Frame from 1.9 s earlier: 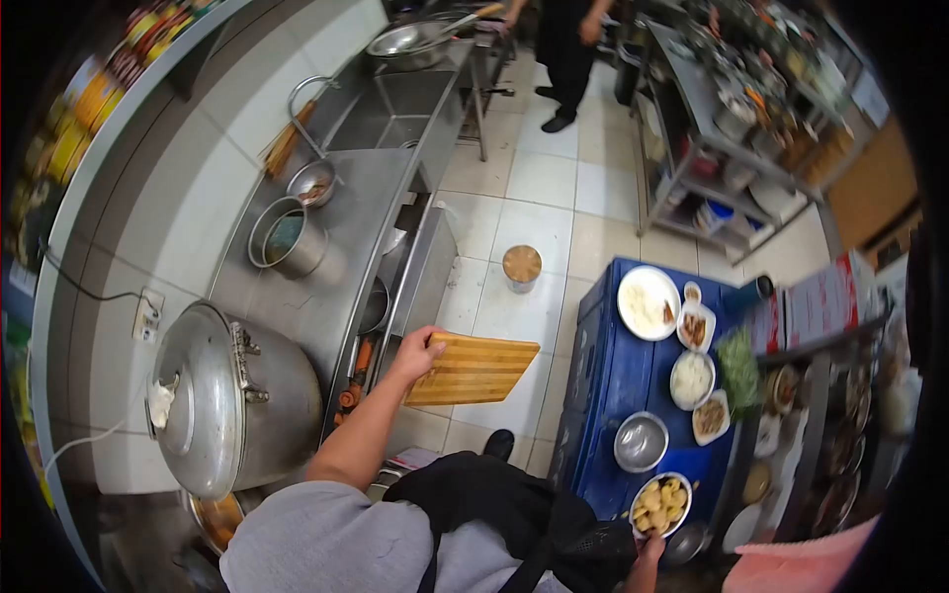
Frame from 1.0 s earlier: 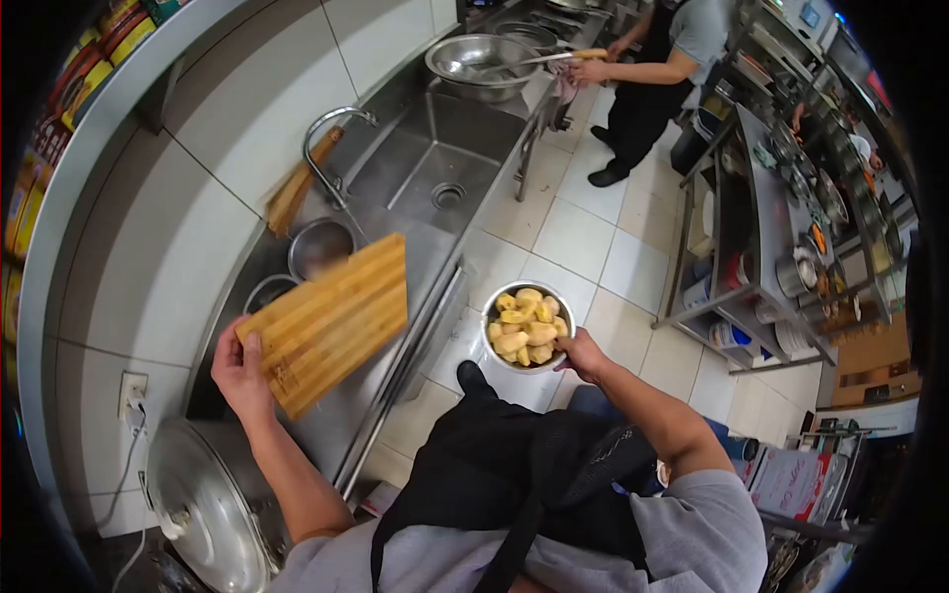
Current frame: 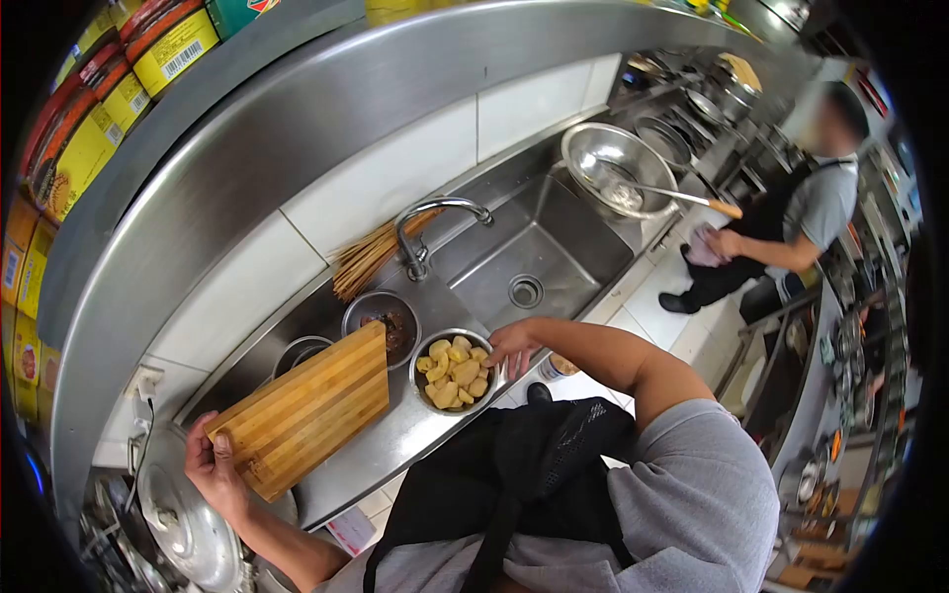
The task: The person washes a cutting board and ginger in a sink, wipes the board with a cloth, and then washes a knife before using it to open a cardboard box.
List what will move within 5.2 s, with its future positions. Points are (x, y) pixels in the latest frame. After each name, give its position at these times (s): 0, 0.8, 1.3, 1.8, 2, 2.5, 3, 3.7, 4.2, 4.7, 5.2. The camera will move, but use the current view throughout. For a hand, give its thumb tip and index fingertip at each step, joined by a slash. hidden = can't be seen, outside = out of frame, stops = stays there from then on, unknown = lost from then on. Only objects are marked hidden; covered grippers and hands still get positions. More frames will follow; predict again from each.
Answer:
striped wooden cutting board: (301, 408) (515, 305) (529, 249) (518, 265) (526, 252) (559, 247) (536, 266) (510, 331) (486, 550) outside outside
left hand: (220, 429)/(211, 412) (439, 290)/(430, 290) (512, 251)/(499, 251) (495, 279)/(482, 280) (486, 279)/(474, 277) (551, 217)/(527, 211) (513, 279)/(493, 276) (494, 381)/(458, 383) outside outside outside
right hand: (482, 355)/(480, 353) (514, 253)/(505, 263) (519, 229)/(521, 227) (535, 262)/(517, 253) (556, 223)/(543, 232) (589, 228)/(576, 215) (571, 242)/(560, 238) (447, 250)/(440, 255) (414, 252)/(415, 257) (524, 264)/(510, 254) (533, 340)/(524, 320)

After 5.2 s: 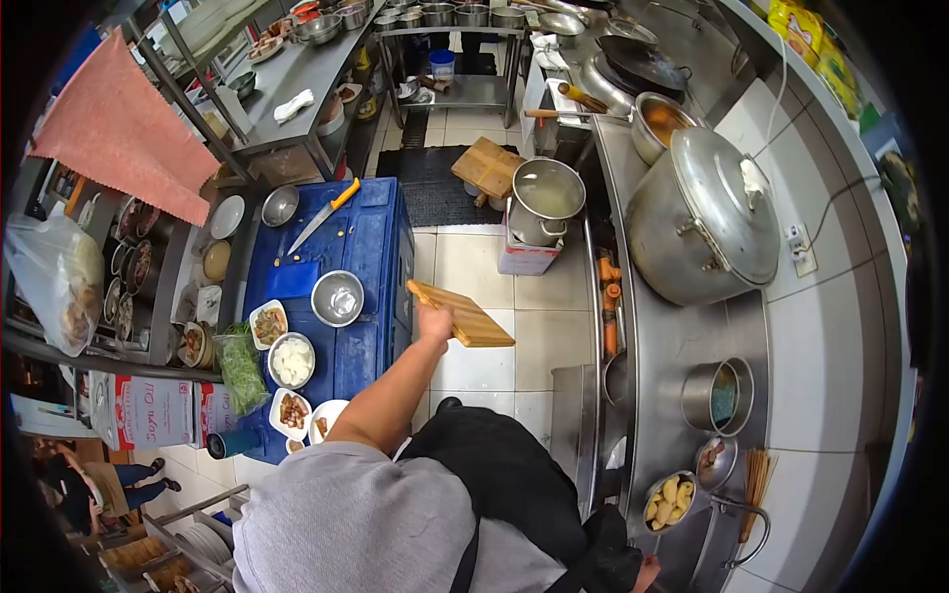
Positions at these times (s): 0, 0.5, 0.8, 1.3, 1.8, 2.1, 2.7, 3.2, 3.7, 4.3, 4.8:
striped wooden cutting board: (463, 314) (410, 241) (363, 199) (350, 169) (310, 89) (292, 88) (302, 84) hidden hidden hidden hidden
small steel bowl: (670, 501) (670, 501) (670, 501) (670, 501) (670, 501) (670, 501) (670, 501) (670, 501) (670, 501) (672, 506) (676, 555)
peeled ginger pieces: (669, 501) (669, 501) (669, 501) (669, 501) (669, 501) (669, 501) (669, 501) (669, 501) (669, 501) (681, 515) (682, 576)
left hand: (449, 304)/(441, 294) (391, 246)/(383, 242) (367, 220)/(350, 215) (344, 197)/(330, 197) (302, 104)/(291, 104) (286, 93)/(277, 98) (336, 113)/(325, 115) (557, 268)/(566, 272) (624, 402)/(624, 403) (683, 500)/(681, 496) (701, 566)/(707, 563)
right hand: (634, 554)/(645, 553) (654, 456)/(654, 461) (655, 400)/(659, 409) (624, 328)/(628, 338) (616, 303)/(617, 311) (615, 308)/(615, 314) (621, 407)/(625, 406) (620, 480)/(618, 477) (725, 531)/(729, 528) (705, 551)/(701, 549) (671, 569)/(668, 565)

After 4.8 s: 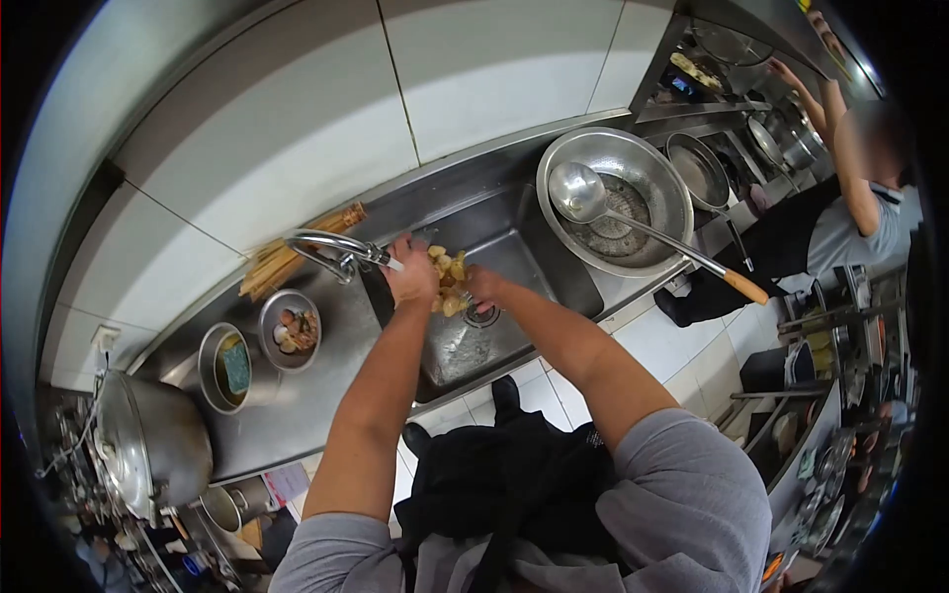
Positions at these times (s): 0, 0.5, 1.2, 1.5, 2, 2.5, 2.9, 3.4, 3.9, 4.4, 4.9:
small steel bowl: (439, 274) (418, 291) (445, 302) (428, 268) (426, 283) (421, 273) (359, 346) (330, 398) stops
peeled ginger pieces: (448, 279) (476, 289) (476, 289) (476, 289) (476, 289) (476, 289) (476, 289) (476, 289) (406, 314) (463, 286) (440, 307)
left hand: (423, 255)/(418, 244) (400, 304)/(391, 298) (414, 300)/(414, 294) (393, 287)/(390, 294) (404, 258)/(405, 258) (400, 290)/(392, 286) (339, 381)/(310, 356) (331, 439)/(319, 433) (438, 339)/(428, 336) (453, 271)/(453, 272) (423, 293)/(415, 285)
right hand: (455, 280)/(459, 273) (427, 260)/(423, 260) (390, 267)/(389, 266) (407, 273)/(405, 276) (403, 282)/(401, 268) (431, 315)/(414, 304) (454, 332)/(441, 328) (416, 340)/(408, 329) (411, 293)/(415, 292) (458, 268)/(457, 269) (430, 300)/(430, 295)

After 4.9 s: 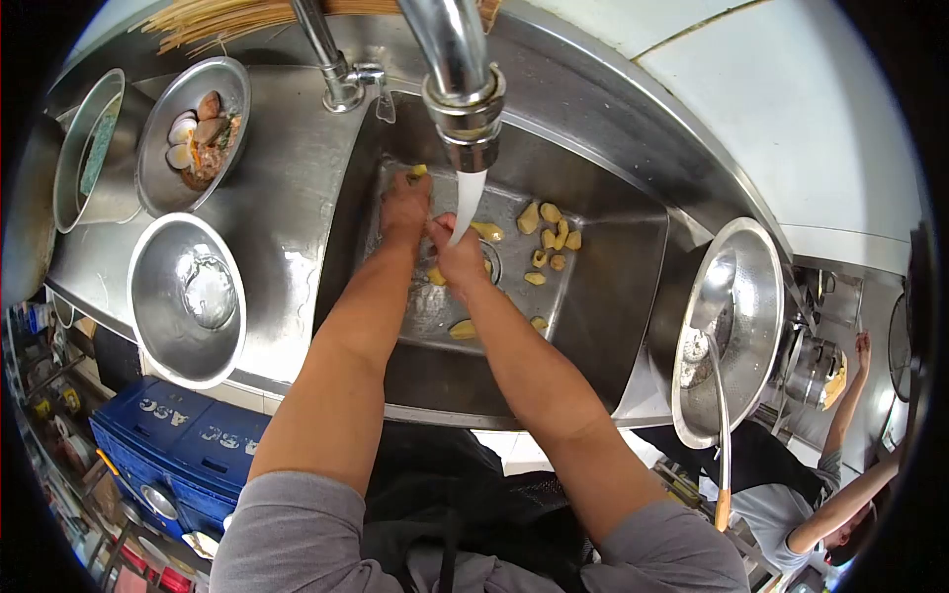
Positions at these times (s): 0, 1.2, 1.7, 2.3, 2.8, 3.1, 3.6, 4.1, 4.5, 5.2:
peeled ginger pieces: (439, 245) (370, 239) (194, 292) (194, 292) (194, 292) (460, 260) (488, 280) (425, 255) (484, 252) (154, 312)
left hand: (428, 200)/(426, 180) (339, 254)/(317, 226) (96, 309)/(121, 265) (463, 355)/(485, 336) (494, 273)/(489, 258) (491, 212)/(488, 220) (470, 271)/(473, 261) (431, 195)/(427, 201) (464, 194)/(477, 203) (104, 303)/(135, 256)
right hand: (433, 222)/(437, 215) (365, 245)/(346, 238) (158, 298)/(141, 279) (503, 314)/(496, 290) (431, 203)/(431, 200) (482, 263)/(492, 251) (488, 283)/(484, 275) (453, 201)/(445, 198) (488, 215)/(484, 202) (152, 322)/(138, 289)

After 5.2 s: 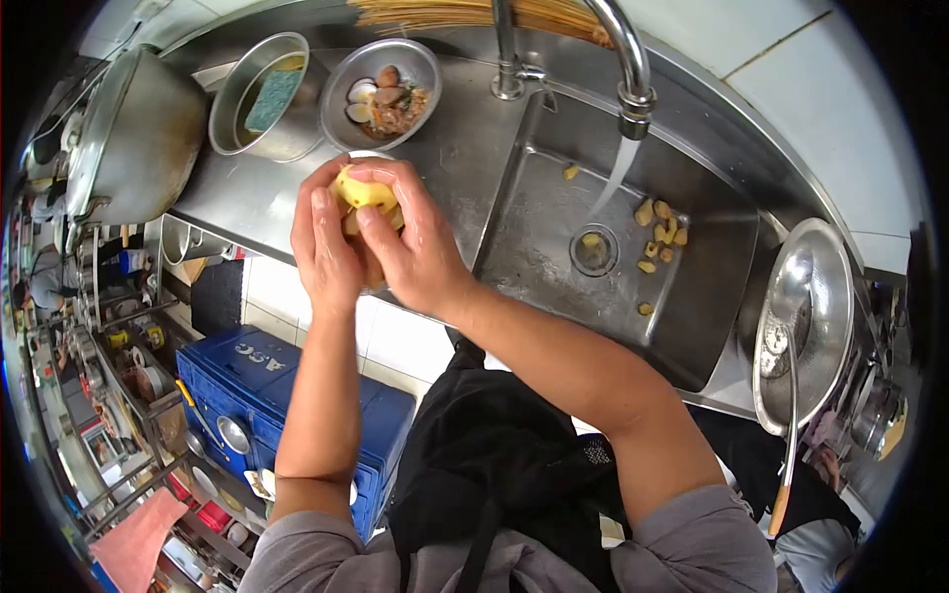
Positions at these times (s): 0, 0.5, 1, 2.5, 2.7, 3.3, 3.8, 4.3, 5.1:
peeled ginger pieces: (368, 203) (398, 220) (660, 216) (638, 216) (596, 226) (603, 241) (349, 225) (360, 218) (360, 218)
left hand: (320, 185)/(349, 163) (576, 209)/(584, 205) (592, 185)/(597, 169) (610, 197)/(607, 206) (591, 192)/(596, 199) (603, 224)/(605, 238) (349, 201)/(343, 171) (531, 237)/(536, 206) (610, 218)/(601, 221)
right hand: (376, 204)/(369, 177) (630, 220)/(631, 216) (615, 233)/(626, 213) (618, 195)/(616, 196) (608, 193)/(602, 191) (601, 236)/(597, 222) (359, 223)/(338, 176) (619, 245)/(621, 229) (577, 255)/(574, 238)

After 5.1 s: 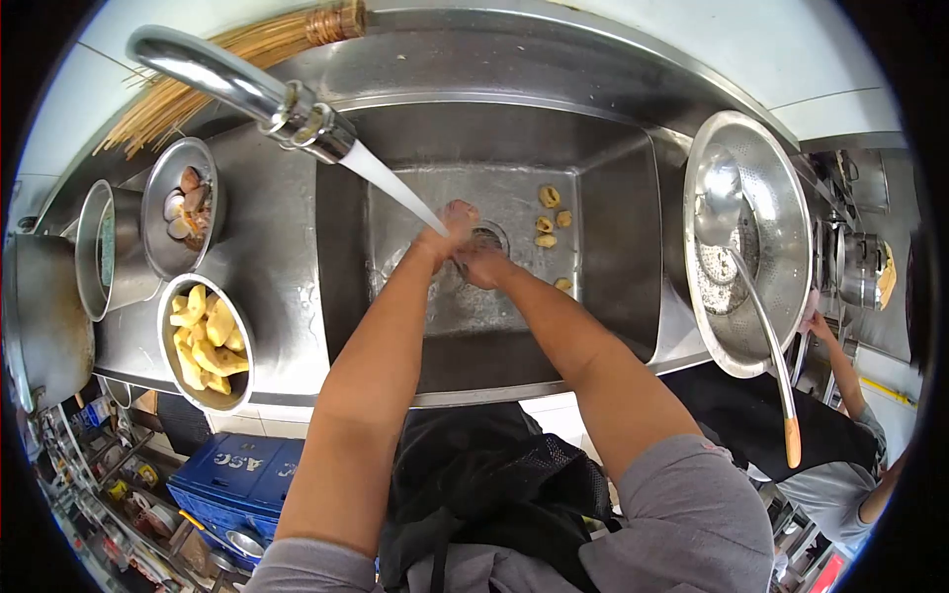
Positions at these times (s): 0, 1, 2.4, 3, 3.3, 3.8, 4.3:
peeled ginger pieces: (208, 341) (443, 253) (194, 331) (517, 209) (413, 219) (448, 245) (436, 261)
left hand: (475, 212)/(470, 218) (448, 202)/(462, 208) (211, 356)/(183, 325) (464, 201)/(448, 193) (393, 196)/(421, 197) (463, 212)/(467, 212) (434, 221)/(443, 219)
right hand: (463, 262)/(453, 245) (465, 205)/(447, 201) (467, 214)/(471, 198) (503, 216)/(503, 196) (412, 210)/(415, 192) (539, 184)/(541, 175) (437, 233)/(436, 226)

